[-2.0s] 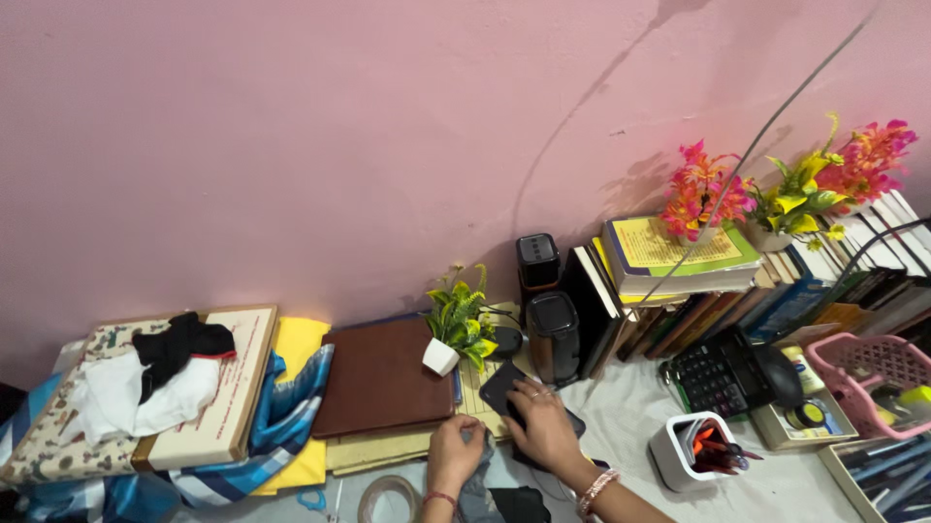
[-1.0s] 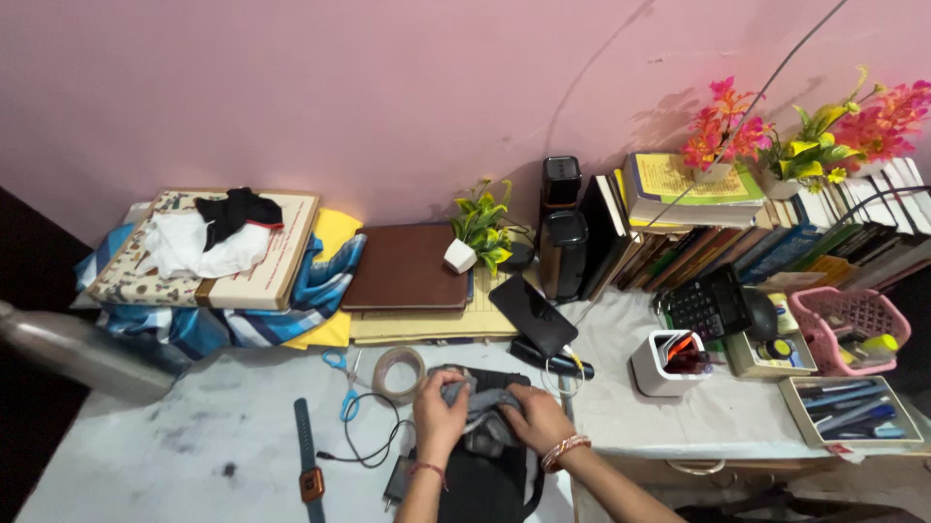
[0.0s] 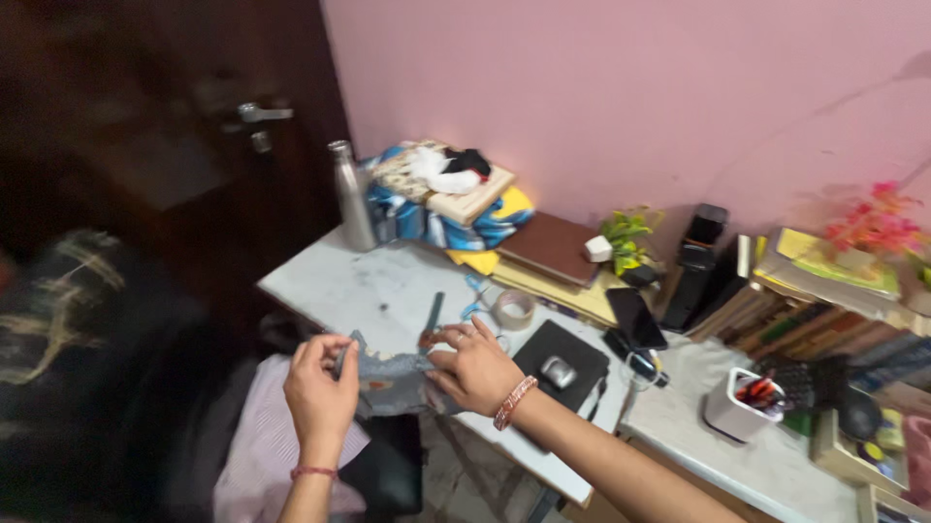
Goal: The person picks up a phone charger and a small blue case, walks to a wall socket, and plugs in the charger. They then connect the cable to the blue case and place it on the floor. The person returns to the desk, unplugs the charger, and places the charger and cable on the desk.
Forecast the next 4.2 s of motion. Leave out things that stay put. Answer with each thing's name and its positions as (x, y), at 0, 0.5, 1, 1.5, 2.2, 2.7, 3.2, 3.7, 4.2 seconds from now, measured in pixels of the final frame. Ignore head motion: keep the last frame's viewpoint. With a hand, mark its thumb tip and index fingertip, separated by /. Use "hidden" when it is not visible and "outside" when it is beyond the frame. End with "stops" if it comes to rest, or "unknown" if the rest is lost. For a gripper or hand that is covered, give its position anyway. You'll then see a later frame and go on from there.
blue-grey patterned cloth: (393, 385) outside outside outside outside outside outside outside outside
left hand: (355, 346)/(345, 345) outside unknown
right hand: (433, 378)/(434, 367) (76, 522)/(85, 494) outside outside outside outside outside outside outside

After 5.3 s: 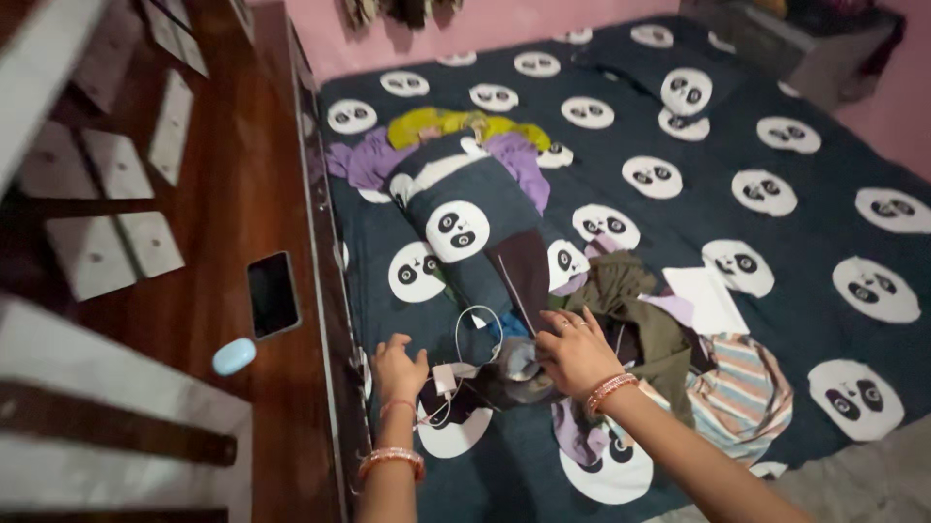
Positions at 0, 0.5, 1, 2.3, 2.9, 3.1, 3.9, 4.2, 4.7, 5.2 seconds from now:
blue-grey patterned cloth: (519, 370) (494, 362) (506, 364) (697, 412) outside outside outside outside outside outside
white phone charger with cable: (444, 379) (444, 379) (448, 382) (685, 312) outside outside outside outside outside outside
left hand: (422, 352)/(407, 340) (436, 372)/(419, 361) (462, 401)/(433, 373) (673, 323)/(667, 313) outside outside outside outside outside outside
right hand: (547, 365)/(543, 351) (501, 361)/(503, 354) (518, 376)/(519, 365) (736, 377)/(736, 380) outside outside outside outside outside outside

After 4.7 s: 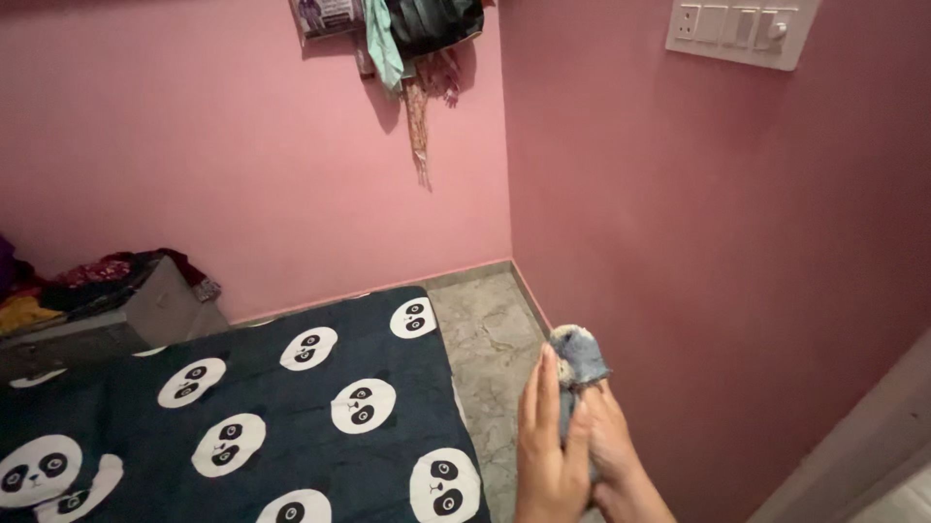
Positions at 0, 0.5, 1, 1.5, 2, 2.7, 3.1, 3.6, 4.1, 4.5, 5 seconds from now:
blue-grey patterned cloth: (577, 363) (518, 321) (530, 331) (532, 336) (551, 368) (535, 334) (517, 326) (574, 313) (584, 357) (565, 307) (508, 321)
white phone charger with cable: (585, 361) (550, 344) (543, 360) (559, 344) (572, 364) (561, 347) (581, 321) (603, 293) (626, 263) (611, 275) (636, 262)
left hand: (586, 406)/(547, 348) (518, 324)/(513, 311) (512, 302)/(517, 314) (551, 354)/(541, 324) (574, 364)/(555, 357) (532, 344)/(537, 330) (470, 270)/(505, 270) (582, 310)/(570, 254) (575, 327)/(560, 318) (557, 293)/(531, 264) (512, 330)/(495, 322)
right hand: (584, 367)/(563, 352) (541, 356)/(537, 323) (552, 365)/(521, 340) (569, 348)/(537, 331) (594, 355)/(545, 361) (557, 347)/(536, 332) (627, 304)/(570, 296) (605, 288)/(549, 271) (641, 239)/(613, 233) (616, 250)/(598, 243) (605, 248)/(594, 252)

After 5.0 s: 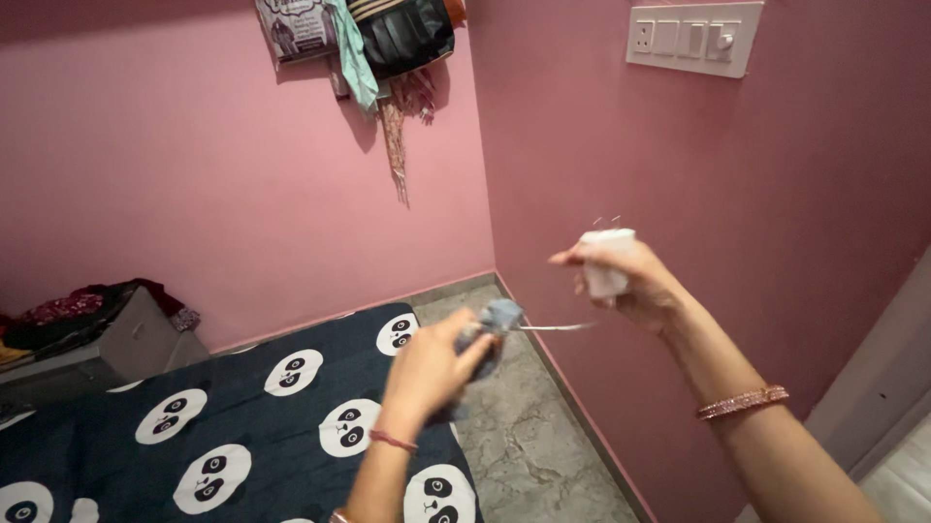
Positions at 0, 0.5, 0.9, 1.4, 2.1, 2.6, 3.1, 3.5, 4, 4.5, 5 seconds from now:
blue-grey patterned cloth: (489, 328) (406, 301) (510, 345) (488, 324) (521, 262) (487, 315) (507, 322) (475, 308) (487, 252) (466, 251) (501, 246)
white phone charger with cable: (607, 263) (553, 309) (548, 320) (534, 337) (560, 262) (587, 239) (615, 220) (547, 304) (521, 266) (522, 226) (577, 196)
left hand: (492, 336)/(476, 329) (409, 292)/(394, 272) (498, 319)/(496, 317) (458, 289)/(466, 297) (528, 288)/(495, 251) (476, 294)/(482, 293) (518, 321)/(512, 329) (494, 297)/(480, 306) (459, 213)/(473, 224) (472, 231)/(468, 218) (497, 231)/(498, 217)
right hand: (576, 250)/(567, 255) (533, 333)/(538, 320) (530, 352)/(533, 341) (524, 367)/(518, 355) (548, 254)/(519, 251) (604, 213)/(574, 214) (615, 182)/(592, 194) (531, 338)/(541, 332) (515, 289)/(514, 267) (522, 245)/(519, 224) (572, 217)/(572, 194)

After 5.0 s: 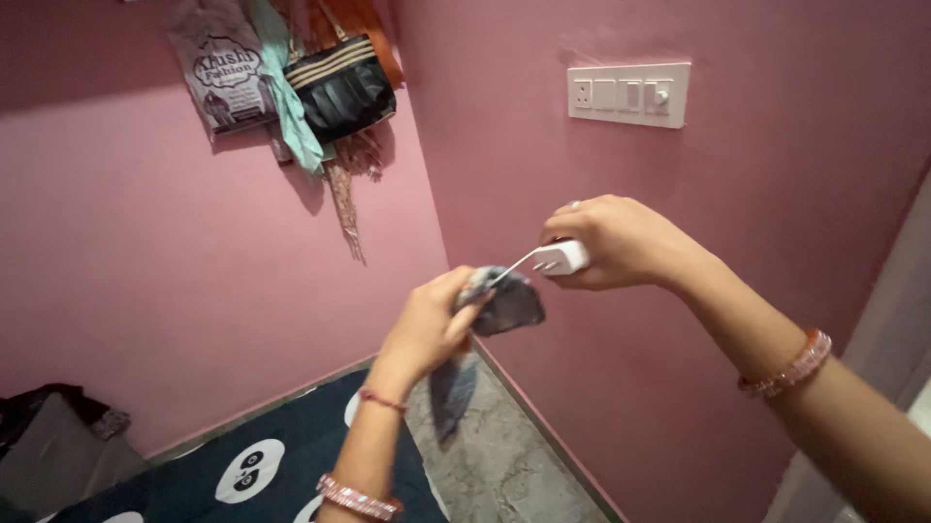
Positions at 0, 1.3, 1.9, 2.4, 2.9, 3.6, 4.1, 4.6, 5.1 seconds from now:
blue-grey patterned cloth: (487, 317) (543, 339) (455, 407) (506, 476) (584, 513) (572, 463) (521, 442) (511, 455) (567, 445)
white phone charger with cable: (560, 259) (552, 410) (585, 418) (608, 428) (595, 461) (611, 460) (649, 434) (714, 419) (618, 448)
left hand: (481, 301)/(480, 286) (502, 373)/(515, 358) (432, 404)/(450, 392) (462, 428)/(469, 433) (530, 440)/(541, 439) (577, 452)/(559, 436) (510, 432)/(497, 429) (518, 431)/(504, 424) (601, 433)/(576, 424)
right hand: (558, 280)/(555, 256) (527, 432)/(533, 417) (567, 439)/(567, 420) (578, 448)/(574, 437) (557, 499)/(558, 473) (574, 479)/(576, 465) (606, 443)/(609, 438) (663, 416)/(666, 406) (595, 466)/(596, 408)

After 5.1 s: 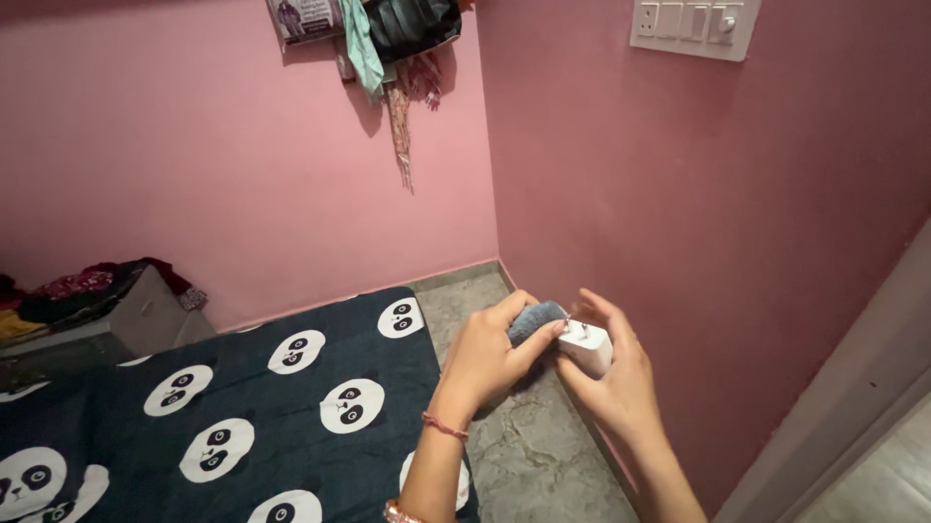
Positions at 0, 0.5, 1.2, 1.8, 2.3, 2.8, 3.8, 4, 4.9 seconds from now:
blue-grey patterned cloth: (532, 325) (545, 337) (570, 349) (574, 338) (533, 337) (489, 340) (509, 297) (576, 343) (539, 325)
white phone charger with cable: (585, 346) (594, 345) (642, 337) (619, 340) (635, 343) (627, 348) (646, 341) (623, 338) (591, 347)
left hand: (562, 318)/(546, 313) (558, 315)/(549, 309) (592, 345)/(575, 330) (598, 336)/(565, 317) (554, 320)/(531, 329) (494, 300)/(476, 306) (526, 305)/(505, 295) (593, 315)/(568, 310) (559, 319)/(534, 310)
right hand: (561, 356)/(573, 311) (562, 348)/(567, 334) (610, 335)/(619, 320) (600, 345)/(600, 324) (603, 343)/(619, 311) (595, 348)/(606, 337) (613, 332)/(618, 328) (598, 335)/(603, 323) (565, 350)/(570, 337)

